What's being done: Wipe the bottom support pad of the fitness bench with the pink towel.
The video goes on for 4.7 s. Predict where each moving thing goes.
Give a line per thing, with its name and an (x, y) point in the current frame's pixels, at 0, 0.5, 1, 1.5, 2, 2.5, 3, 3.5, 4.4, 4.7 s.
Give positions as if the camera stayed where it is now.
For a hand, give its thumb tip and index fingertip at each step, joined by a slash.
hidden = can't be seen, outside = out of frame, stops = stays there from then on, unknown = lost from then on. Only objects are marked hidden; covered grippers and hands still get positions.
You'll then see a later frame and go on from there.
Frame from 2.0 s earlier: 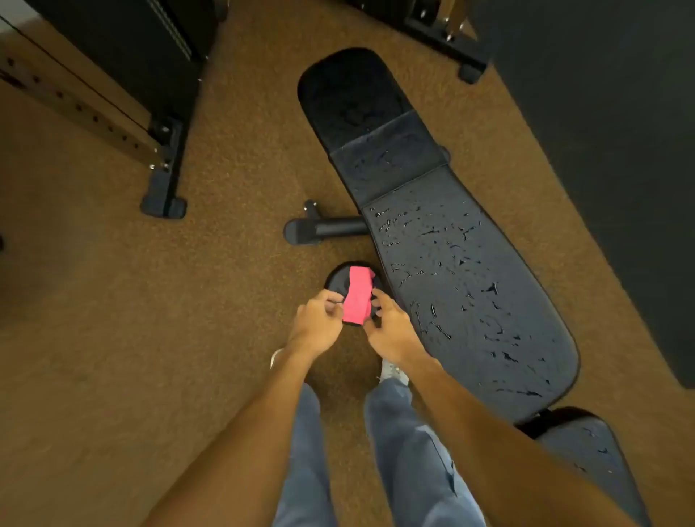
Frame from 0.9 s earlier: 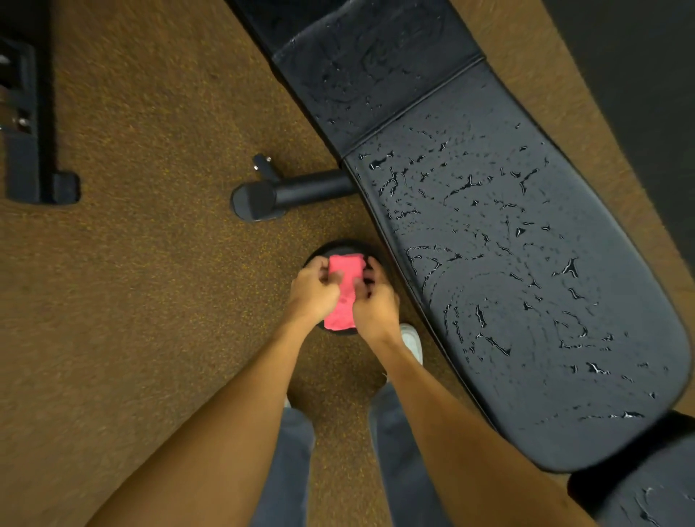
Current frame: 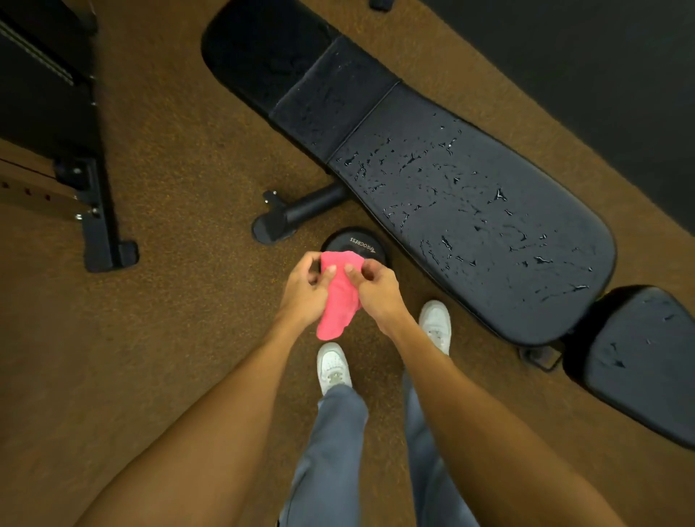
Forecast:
pink towel: (340, 293) (400, 316) (495, 372) (629, 418) outside outside outside outside outside outside
left hand: (332, 263)/(332, 258) (393, 284)/(389, 284) (482, 347)/(478, 349) (619, 391)/(605, 387) (674, 412)/(667, 404) (664, 390)/(669, 359) (665, 376)/(671, 345) (661, 373)/(670, 345) stops
right hand: (348, 266)/(345, 269) (413, 287)/(411, 291) (503, 354)/(502, 336) (639, 406)/(644, 390) outside (692, 433)/outside outside outside outside (686, 443)/(684, 433)

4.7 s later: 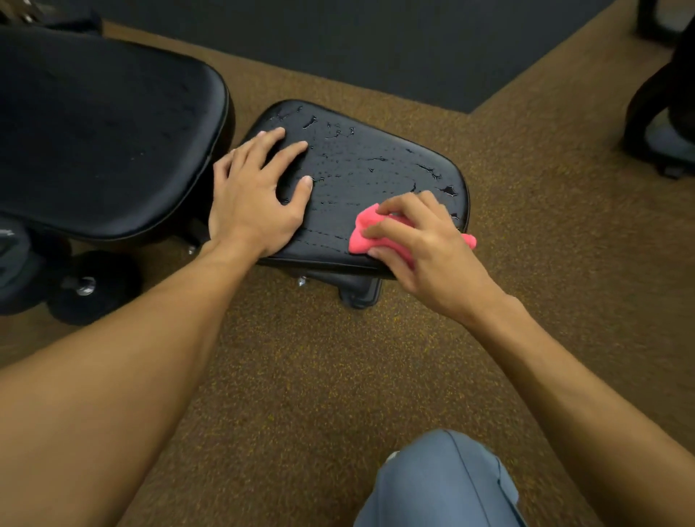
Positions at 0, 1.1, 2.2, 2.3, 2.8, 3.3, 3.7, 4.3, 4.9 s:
pink towel: (386, 235) (385, 266) (437, 247) (450, 227) (445, 219) (437, 225) (428, 205) (453, 207) (430, 171)
left hand: (304, 177)/(297, 141) (319, 157)/(306, 122) stops
right hand: (373, 247)/(371, 235) (372, 280)/(369, 267) (431, 251)/(432, 237) (444, 231)/(444, 217) (437, 222)/(437, 210) (432, 229)/(431, 215) (425, 213)/(419, 198) (449, 205)/(442, 192) (421, 171)/(421, 156)

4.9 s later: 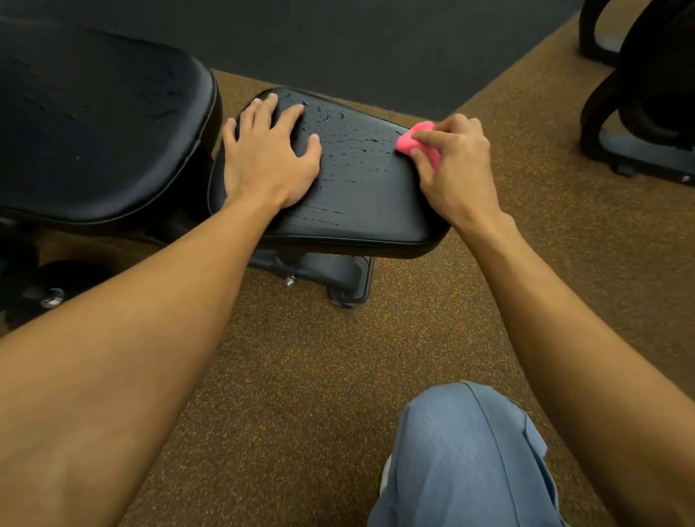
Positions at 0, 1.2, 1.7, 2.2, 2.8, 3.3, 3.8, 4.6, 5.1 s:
pink towel: (421, 147) (421, 150) (403, 174) (396, 147) (414, 152) (406, 145) (409, 138) (386, 136) (391, 134)
right hand: (413, 146)/(412, 134) (408, 144)/(409, 135) (392, 181)/(389, 162) (384, 151)/(378, 136) (405, 153)/(395, 143) (397, 149)/(386, 134) (395, 133)/(383, 121) (366, 139)/(353, 131) (366, 129)/(357, 114)

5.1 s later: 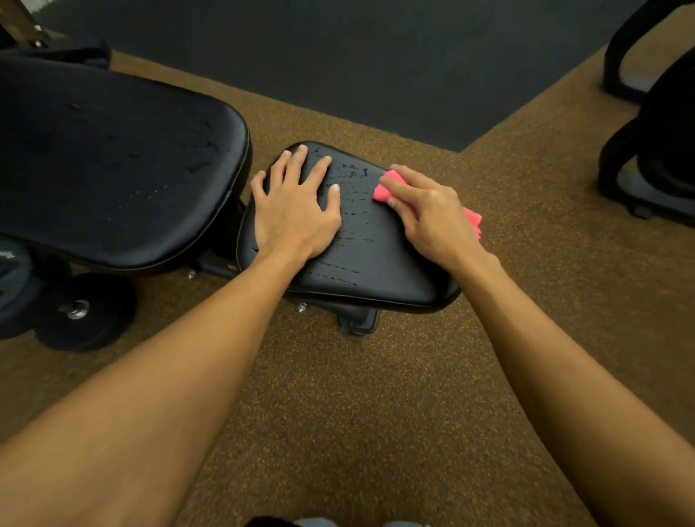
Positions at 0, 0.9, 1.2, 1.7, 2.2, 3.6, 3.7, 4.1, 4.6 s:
pink towel: (410, 200) (413, 185) (413, 207) (413, 205) (412, 211) (388, 239) (379, 254) (377, 258) (375, 284)
left hand: (332, 185)/(322, 156) (326, 183)/(321, 156) (327, 183)/(322, 157) (326, 183)/(319, 160) (322, 193)/(315, 165) (306, 200)/(301, 178) (306, 202)/(301, 180) (306, 205)/(303, 181) (299, 205)/(295, 187)
right hand: (387, 195)/(379, 177) (387, 180)/(380, 166) (396, 212)/(383, 193) (397, 208)/(386, 189) (395, 213)/(382, 194) (364, 242)/(349, 225) (354, 264)/(335, 245) (352, 267)/(334, 250) (353, 296)/(330, 279)

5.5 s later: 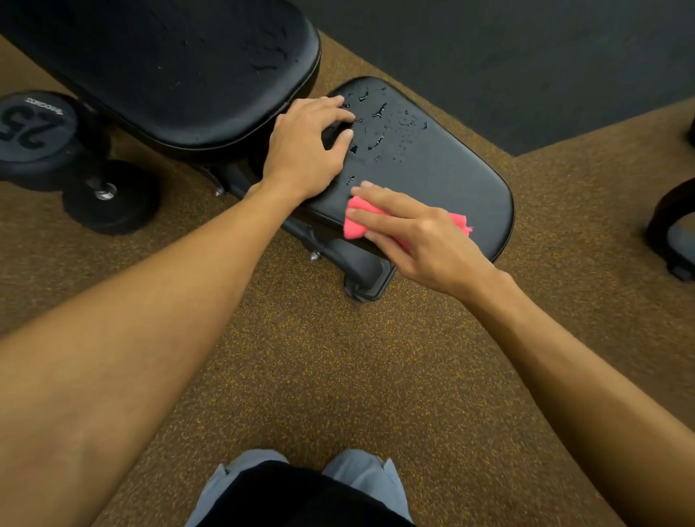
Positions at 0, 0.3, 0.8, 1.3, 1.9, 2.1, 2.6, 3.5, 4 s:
pink towel: (391, 222) (391, 194) (383, 194) (388, 200) (414, 185) (437, 176) (424, 162) (435, 150) (443, 145)
left hand: (349, 130)/(351, 114) (348, 128)/(351, 113) (344, 128)/(348, 112) (345, 128)/(350, 112) (352, 121)/(358, 103) stops
right hand: (367, 229)/(348, 205) (363, 194)/(350, 173) (356, 195)/(341, 172) (362, 203)/(347, 179) (392, 183)/(378, 161) (415, 168)/(407, 145) (401, 150)/(394, 131) (413, 141)/(406, 122) (424, 130)/(414, 118)

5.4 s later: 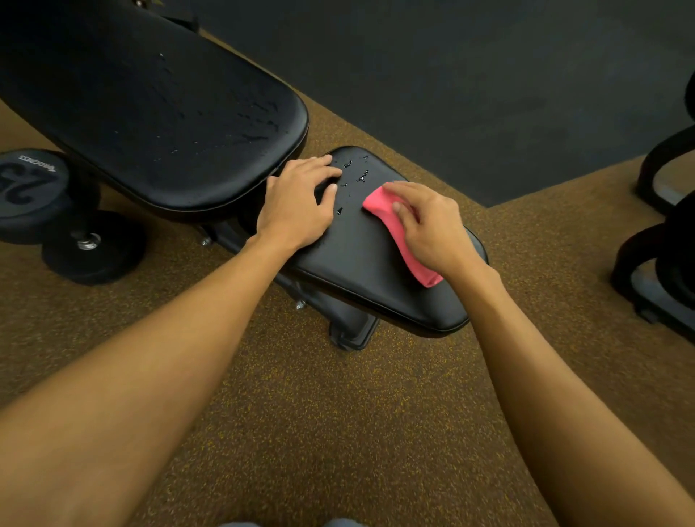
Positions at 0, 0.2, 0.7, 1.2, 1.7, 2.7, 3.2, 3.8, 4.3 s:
pink towel: (402, 233) (404, 233) (406, 239) (382, 237) (389, 222) (376, 212) (382, 213) (372, 219) (362, 187)
left hand: (333, 185)/(340, 170) (329, 188)/(336, 172) (373, 189)/(373, 188) (381, 196)/(374, 175) (403, 208)/(389, 166) (387, 198)/(384, 160) (389, 200)/(386, 165) (382, 210)/(374, 169) (373, 178)/(366, 141)
right hand: (397, 206)/(389, 188) (398, 214)/(412, 197) (406, 211)/(405, 211) (429, 209)/(423, 203) (438, 194)/(427, 206) (440, 194)/(432, 208) stops

